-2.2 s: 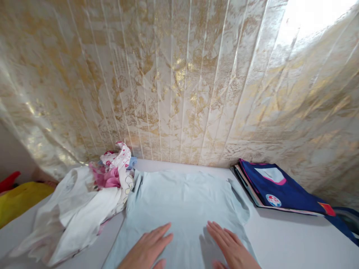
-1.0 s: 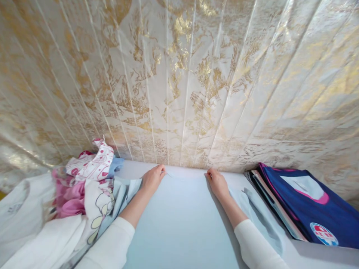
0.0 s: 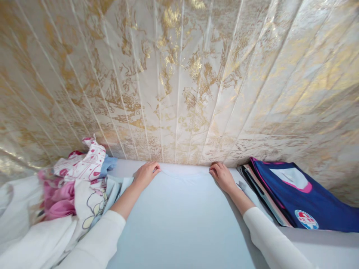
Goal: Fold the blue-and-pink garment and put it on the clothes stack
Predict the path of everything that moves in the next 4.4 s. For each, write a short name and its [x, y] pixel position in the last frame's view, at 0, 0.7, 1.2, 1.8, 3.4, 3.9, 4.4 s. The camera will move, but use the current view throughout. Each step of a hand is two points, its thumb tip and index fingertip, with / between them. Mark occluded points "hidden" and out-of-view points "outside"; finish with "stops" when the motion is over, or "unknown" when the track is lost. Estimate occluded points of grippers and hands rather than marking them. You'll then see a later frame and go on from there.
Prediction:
light blue T-shirt: [182, 232] [185, 244] [183, 252] [182, 251] [186, 268] [182, 243] [177, 213]
left hand: [160, 170]/[160, 172] [141, 219]/[144, 198] [147, 207]/[148, 190] [143, 242]/[148, 214] outside [107, 265]/[113, 237] [119, 237]/[122, 212]
right hand: [211, 170]/[211, 171] [226, 211]/[227, 195] [226, 200]/[228, 187] [221, 237]/[219, 210] outside unknown

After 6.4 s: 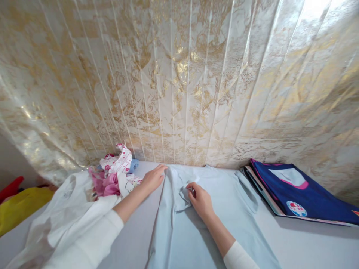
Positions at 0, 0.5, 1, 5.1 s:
left hand: [163, 178]/[170, 172] [174, 168]/[174, 165] [176, 178]/[175, 172] outside
right hand: [191, 191]/[187, 189] [197, 191]/[192, 191] [199, 192]/[194, 187] [158, 232]/[152, 229]

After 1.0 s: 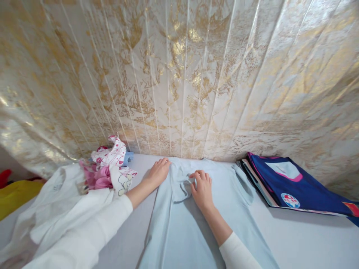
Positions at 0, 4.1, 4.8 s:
light blue T-shirt: [196, 217] [199, 222] [197, 231]
left hand: [171, 171]/[171, 165] outside/[133, 268] unknown
right hand: [195, 185]/[189, 180] [152, 225]/[146, 222] [179, 212]/[167, 207]

